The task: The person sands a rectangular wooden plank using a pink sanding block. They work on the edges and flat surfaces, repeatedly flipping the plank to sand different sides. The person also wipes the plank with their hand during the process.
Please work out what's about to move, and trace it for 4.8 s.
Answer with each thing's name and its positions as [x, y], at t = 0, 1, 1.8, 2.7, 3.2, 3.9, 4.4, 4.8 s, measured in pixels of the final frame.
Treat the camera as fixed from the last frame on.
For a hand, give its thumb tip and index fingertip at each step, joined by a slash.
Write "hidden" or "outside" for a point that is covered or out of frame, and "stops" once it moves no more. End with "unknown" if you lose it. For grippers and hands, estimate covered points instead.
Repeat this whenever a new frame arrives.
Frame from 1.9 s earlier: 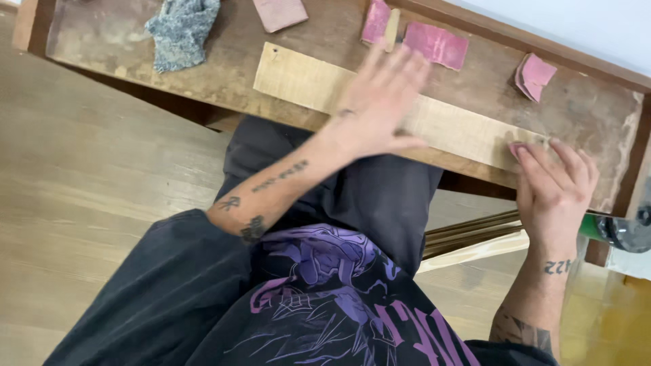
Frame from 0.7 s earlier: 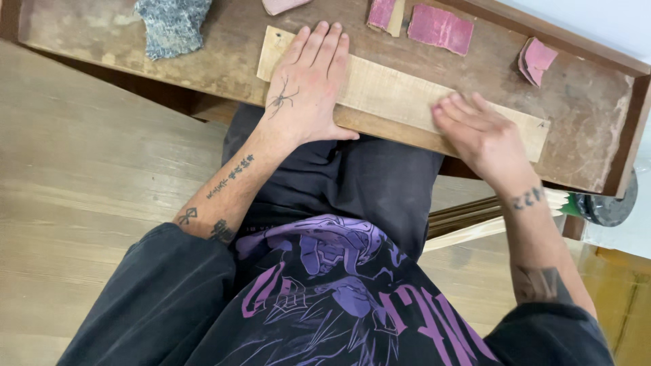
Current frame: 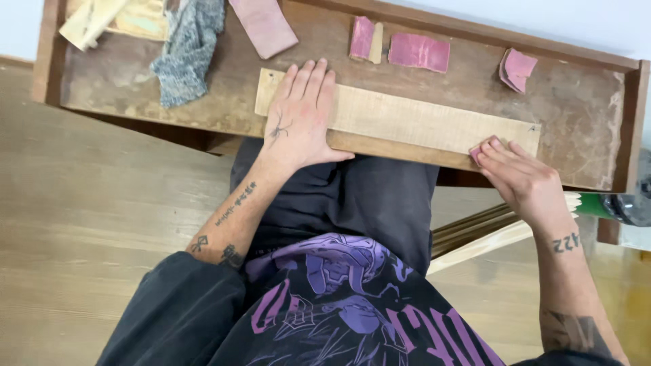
small folded pink sandpaper: [481, 151] [472, 138] [493, 137] [459, 137] [340, 116] [345, 105] [519, 137] [337, 97]
left hand: [352, 157]/[331, 71] [352, 156]/[337, 72] [350, 158]/[339, 74] [343, 158]/[330, 71] [345, 158]/[328, 63] [350, 161]/[324, 60] [350, 165]/[325, 62] [342, 128]/[328, 64]
right hand: [481, 171]/[476, 158] [466, 157]/[461, 144] [487, 157]/[483, 145] [455, 159]/[451, 146] [349, 145]/[336, 131] [338, 129]/[334, 111] [517, 154]/[517, 136] [325, 125]/[321, 114]

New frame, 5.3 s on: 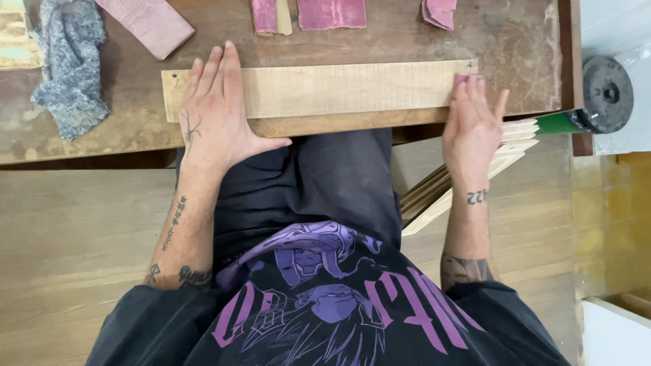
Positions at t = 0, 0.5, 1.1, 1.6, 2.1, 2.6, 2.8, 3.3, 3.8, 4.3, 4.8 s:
small folded pink sandpaper: [464, 84] [312, 99] [289, 99] [468, 95] [254, 95] [371, 61] [248, 75] [426, 64] [251, 106] [194, 96] [252, 113]
left hand: [290, 145]/[230, 47] [291, 142]/[236, 45] [293, 135]/[245, 52] [292, 144]/[242, 55] [264, 108]/[222, 46] [289, 147]/[222, 48] [271, 120]/[219, 49] [289, 146]/[227, 51] [283, 122]/[245, 70] [209, 99]/[203, 95] [250, 130]/[258, 112]
right hand: [456, 99]/[456, 83] [319, 121]/[308, 106] [292, 125]/[278, 107] [463, 115]/[466, 96] [261, 120]/[246, 110] [382, 81]/[364, 57] [253, 104]/[241, 92] [419, 77]/[415, 64] [256, 127]/[249, 116] [313, 53]/[307, 46] [328, 49]/[320, 53]

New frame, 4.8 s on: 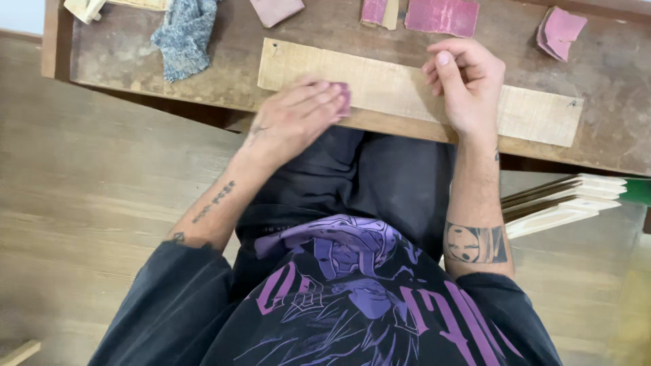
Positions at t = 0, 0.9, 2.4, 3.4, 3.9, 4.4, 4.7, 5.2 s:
small folded pink sandpaper: [340, 99] [321, 52] [352, 56] [324, 46] [327, 48] [324, 50] [322, 51] [307, 41]
left hand: [332, 114]/[346, 100] [330, 69]/[326, 57] [338, 54]/[343, 56] [284, 37]/[307, 49] [296, 44]/[317, 48] unknown

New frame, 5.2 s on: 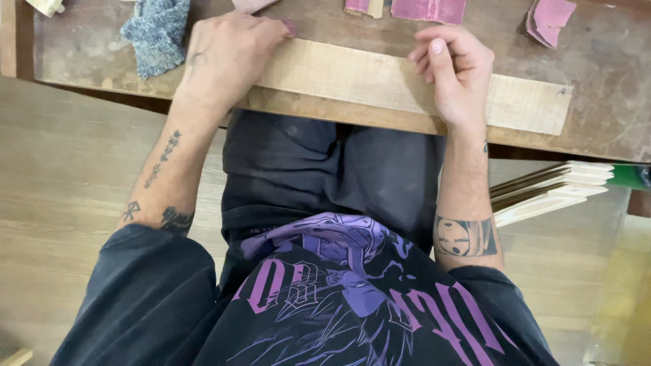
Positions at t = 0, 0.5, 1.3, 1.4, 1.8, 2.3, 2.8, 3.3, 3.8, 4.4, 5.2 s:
small folded pink sandpaper: [287, 27] [300, 33] [313, 35] [373, 47] [273, 29] [294, 32] [336, 60] [368, 88] [364, 88] [352, 65] hidden
left hand: [281, 47]/[285, 39] [295, 44]/[306, 37] [307, 48]/[315, 48] [349, 61]/[363, 56] [277, 33]/[288, 41] [306, 35]/[303, 45] [328, 73]/[346, 69] [355, 105]/[372, 93] [359, 105]/[369, 99] [351, 74]/[360, 70] [338, 52]/[349, 49]

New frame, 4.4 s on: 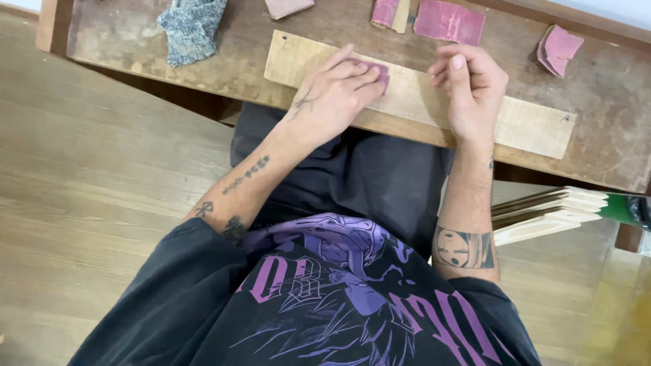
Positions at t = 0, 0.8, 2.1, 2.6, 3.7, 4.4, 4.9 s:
small folded pink sandpaper: [374, 76] hidden [274, 61] [268, 63] [271, 52] [279, 31] [276, 32]
left hand: [373, 84]/[382, 82] [360, 64]/[372, 61] [274, 69]/[276, 56] [265, 74]/[267, 62] [269, 66]/[267, 57] [275, 51]/[274, 44] [270, 47]/[273, 41]

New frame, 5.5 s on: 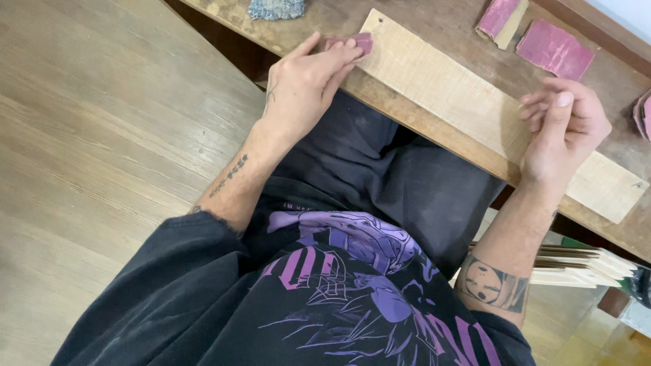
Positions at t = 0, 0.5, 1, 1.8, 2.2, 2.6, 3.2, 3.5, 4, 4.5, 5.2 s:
small folded pink sandpaper: [359, 45] [361, 46] [358, 49] [381, 13] [384, 8] [382, 14] [384, 5] [368, 25] [374, 21] [375, 19] [367, 35]
left hand: [355, 56]/[361, 41] [355, 60]/[358, 47] [350, 63]/[350, 56] [371, 26]/[375, 19] [374, 25]/[367, 26] [374, 27]/[375, 17] [371, 23]/[373, 13] [367, 35]/[351, 41] [372, 32]/[357, 33] [370, 32]/[358, 32] [357, 48]/[355, 45]
right hand: [568, 89]/[545, 84] [573, 93]/[544, 86] [580, 98]/[545, 81] [574, 99]/[541, 86] [574, 96]/[555, 74] [576, 94]/[557, 74] [578, 95]/[552, 75] stops

